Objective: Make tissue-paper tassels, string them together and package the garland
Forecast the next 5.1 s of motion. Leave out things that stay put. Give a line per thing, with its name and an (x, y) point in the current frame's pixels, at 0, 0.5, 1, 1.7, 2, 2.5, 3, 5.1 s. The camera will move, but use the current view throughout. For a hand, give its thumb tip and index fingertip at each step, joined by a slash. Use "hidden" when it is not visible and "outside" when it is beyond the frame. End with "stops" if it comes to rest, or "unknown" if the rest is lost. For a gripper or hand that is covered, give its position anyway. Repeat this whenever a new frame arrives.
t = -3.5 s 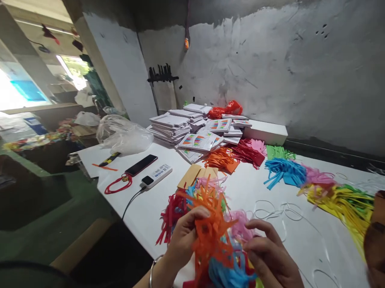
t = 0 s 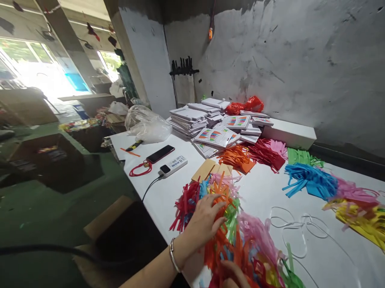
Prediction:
green paper tassel: (232, 216) (232, 218) (244, 228) (261, 284) (261, 284) (260, 285) (258, 284) (238, 268)
pink paper tassel: (229, 184) (229, 184) (229, 184) (229, 184) (229, 184) (229, 184) (229, 184) (202, 179)
white string: (295, 228) (295, 228) (300, 223) (304, 225) (304, 224) (301, 221) (299, 220) hidden
left hand: (222, 218)/(227, 206) (218, 205)/(222, 205) (243, 208)/(249, 209) (273, 255)/(271, 247) (273, 256)/(269, 248) (268, 256)/(267, 254) (266, 253)/(263, 250) (209, 168)/(209, 162)

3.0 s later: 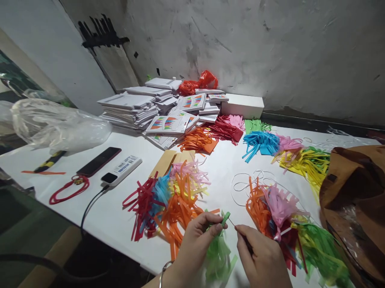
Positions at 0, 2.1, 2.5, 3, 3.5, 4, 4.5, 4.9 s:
green paper tassel: (218, 254) (200, 250) (200, 250) (210, 226) (217, 216) stops
yellow paper tassel: (185, 186) (185, 186) (189, 194) (204, 190) (223, 256) (233, 251) stops
pink paper tassel: (188, 173) (123, 185) (135, 232) (121, 243) (203, 277) (211, 277) (213, 279) (213, 282)
white string: (248, 184) hidden (244, 183) (247, 178) (253, 181) (256, 179) stops
left hand: (223, 225)/(222, 223) (139, 166)/(139, 159) (177, 212)/(183, 214) (157, 203)/(166, 200) (227, 231)/(227, 229) (230, 233)/(229, 228) (224, 238)/(229, 235) (220, 243)/(234, 243)

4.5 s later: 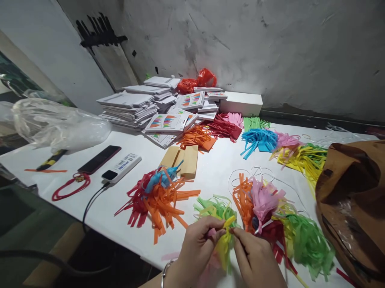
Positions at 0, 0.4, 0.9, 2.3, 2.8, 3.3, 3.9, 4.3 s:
yellow paper tassel: (225, 244) (225, 243) (221, 247) (212, 259) stops
pink paper tassel: (209, 268) (209, 271) (209, 272) (202, 263) stops
left hand: (221, 230)/(225, 228) (216, 235)/(229, 235) (219, 240)/(232, 241) (215, 215)/(217, 222) (216, 217)/(218, 221) (216, 217)/(218, 220) (219, 220)/(219, 224) (217, 223)/(217, 227)
right hand: (237, 238)/(226, 232) (230, 235)/(221, 224) (229, 227)/(225, 234) (225, 238)/(221, 245) (226, 238)/(224, 245) (227, 237)/(224, 244) (225, 238)/(222, 245) (224, 234)/(224, 245)

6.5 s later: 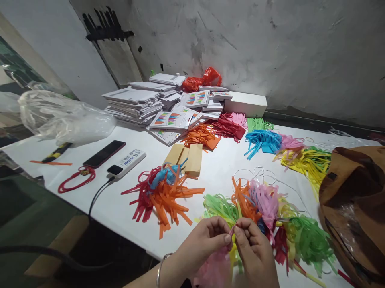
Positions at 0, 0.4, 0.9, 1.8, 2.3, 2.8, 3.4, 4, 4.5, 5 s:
pink paper tassel: (217, 267) (220, 263) (219, 268) (217, 267) (211, 259) (210, 264) (209, 268) (211, 264) (210, 266) (210, 268)
left hand: (234, 237)/(230, 238) (234, 231)/(229, 235) (228, 230)/(230, 235) (231, 233)/(225, 237) (222, 220)/(220, 221) (225, 224)/(222, 226) (223, 227)/(222, 229) (222, 224)/(220, 230) (222, 228)/(223, 232) (220, 231)/(225, 235)
right hand: (234, 226)/(232, 229) (235, 224)/(231, 226) (232, 229)/(227, 231) (229, 232)/(226, 239) (231, 238)/(227, 246) (231, 241)/(226, 247) (234, 243)/(227, 248) (233, 242)/(229, 249) (233, 242)/(227, 248) (226, 232)/(226, 224)

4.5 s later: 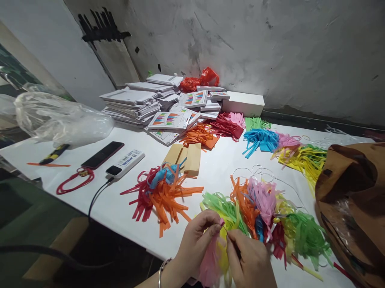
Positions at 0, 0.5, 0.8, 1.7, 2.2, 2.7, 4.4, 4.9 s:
multicolored tassel garland: (277, 220) (277, 220) (277, 220) (277, 220) (277, 220) (277, 220) (250, 208) (263, 208)
orange paper tassel: (242, 201) (242, 201) (242, 201) (242, 201) (242, 201) (242, 201) (237, 205) (254, 200)
green paper tassel: (220, 205) (220, 205) (220, 205) (220, 205) (220, 205) (220, 205) (220, 209) (237, 200)
yellow paper tassel: (223, 252) (223, 252) (223, 252) (223, 252) (223, 252) (223, 252) (212, 221) (229, 221)
pink paper tassel: (209, 261) (210, 264) (209, 265) (206, 265) (207, 267) (207, 268) (198, 233) (218, 218)
red paper tassel: (143, 195) (143, 195) (143, 195) (143, 195) (143, 195) (143, 195) (143, 195) (143, 205)
left hand: (221, 224)/(221, 228) (219, 228)/(224, 231) (217, 227)/(223, 232) (212, 229)/(220, 235) (210, 229)/(219, 232) (214, 238)/(223, 236) (227, 259)/(233, 251) (155, 162)/(159, 164)
right hand: (232, 238)/(226, 244) (224, 228)/(224, 221) (220, 232)/(219, 223) (216, 233)/(214, 222) (219, 228)/(215, 222) (220, 232)/(213, 223) unknown

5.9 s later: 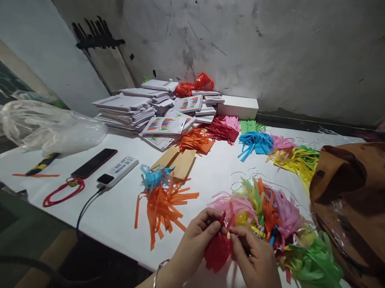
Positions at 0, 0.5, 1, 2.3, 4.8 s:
red paper tassel: (218, 246) (220, 243) (217, 245) (211, 238) hidden
orange paper tassel: (164, 205) (164, 205) (164, 205) (164, 205) (147, 205)
white string: (250, 176) (251, 176) (250, 175) (241, 176) hidden
left hand: (223, 224)/(222, 220) (224, 224)/(220, 222) (224, 228)/(219, 229) (211, 235)/(213, 240) (141, 177)/(149, 175)
right hand: (232, 237)/(226, 238) (238, 239)/(232, 239) (236, 240)/(230, 240) (216, 233)/(213, 226) unknown

